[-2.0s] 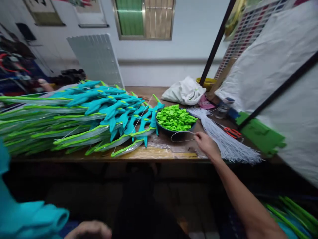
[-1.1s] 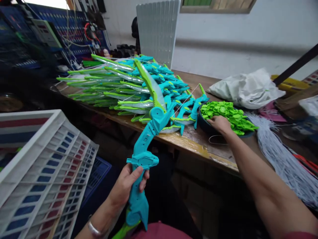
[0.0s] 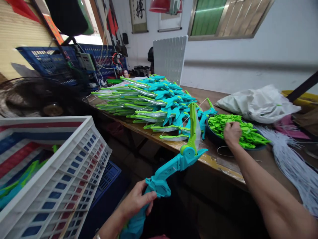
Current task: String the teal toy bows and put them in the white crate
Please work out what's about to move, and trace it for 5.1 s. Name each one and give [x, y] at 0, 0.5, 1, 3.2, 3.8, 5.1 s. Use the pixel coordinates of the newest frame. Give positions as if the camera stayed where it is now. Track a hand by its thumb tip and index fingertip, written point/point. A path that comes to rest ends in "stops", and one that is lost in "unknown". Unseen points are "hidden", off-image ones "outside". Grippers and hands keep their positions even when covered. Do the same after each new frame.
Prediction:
teal toy bow with green limbs: [158, 187] [152, 176] [157, 171] [159, 166] [153, 184] [149, 193]
small green plastic cap: hidden hidden hidden hidden [176, 180] [150, 193]
left hand: [159, 192]/[158, 194] [153, 176]/[153, 180] [160, 174]/[158, 176] [155, 176]/[165, 165] [156, 192]/[157, 196] [154, 196]/[155, 198]
right hand: [222, 121]/[226, 122] [229, 121]/[226, 123] [186, 154]/[186, 150] unknown

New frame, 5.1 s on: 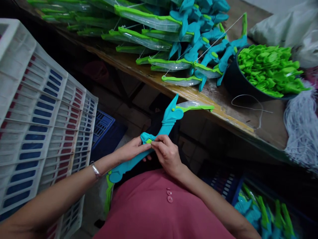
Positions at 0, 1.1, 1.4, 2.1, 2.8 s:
teal toy bow with green limbs: [148, 141] [147, 138] [148, 138] [141, 138] [150, 140]
thin white bowstring: [250, 97] [250, 97] [250, 97] [253, 99] [256, 102]
left hand: [154, 145]/[154, 145] [151, 140]/[151, 146] [153, 141]/[152, 146] [149, 141]/[149, 142] [155, 151]/[154, 146]
right hand: [154, 145]/[149, 145] [150, 146]/[149, 136] [152, 148]/[150, 137] [145, 141]/[142, 138] [229, 103]/[230, 103]

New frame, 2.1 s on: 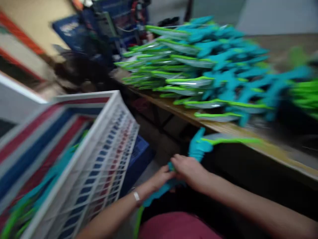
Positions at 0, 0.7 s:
teal toy bow with green limbs: [173, 169] [184, 175]
left hand: [182, 175]/[181, 175] [190, 190]/[188, 184]
right hand: [177, 174]/[174, 169] [296, 143]/[299, 143]

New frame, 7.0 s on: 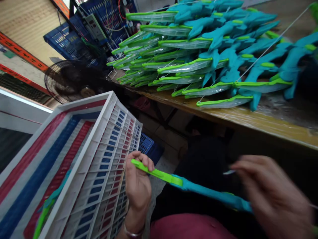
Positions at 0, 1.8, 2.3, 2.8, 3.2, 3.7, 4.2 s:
teal toy bow with green limbs: [229, 199] hidden [233, 198] [234, 207] [233, 208] [237, 206] [234, 204]
thin white bowstring: [229, 173] [246, 189] [222, 174] [230, 181] [230, 183] [240, 182] [233, 177]
right hand: [224, 167]/[216, 171] [157, 214]/[154, 222] [149, 201]/[148, 209] [138, 194]/[157, 193] [154, 188]/[149, 196] [155, 176]/[157, 187] [157, 175]/[151, 181]

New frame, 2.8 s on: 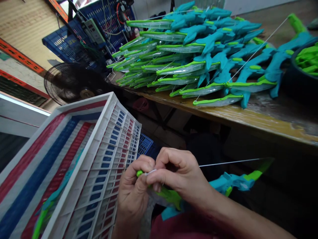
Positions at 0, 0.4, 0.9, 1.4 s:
thin white bowstring: [221, 163] [221, 165] [229, 164] [223, 160]
left hand: [148, 172]/[153, 179] [149, 164]/[152, 177] [152, 161]/[155, 171] [153, 160]/[153, 169]
right hand: [144, 177]/[160, 178] [157, 173]/[153, 180] [158, 164]/[159, 173] [159, 163]/[154, 168]

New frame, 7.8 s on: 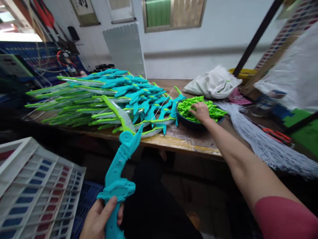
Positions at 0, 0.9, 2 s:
teal toy bow with green limbs: [117, 190] [127, 174] [132, 181]
small green plastic cap: hidden [168, 131] [136, 184]
left hand: [121, 193]/[121, 200] [128, 178]/[129, 182] [135, 189]/[137, 188]
right hand: [190, 110]/[192, 109] [162, 135]/[169, 131] [134, 193]/[139, 184]

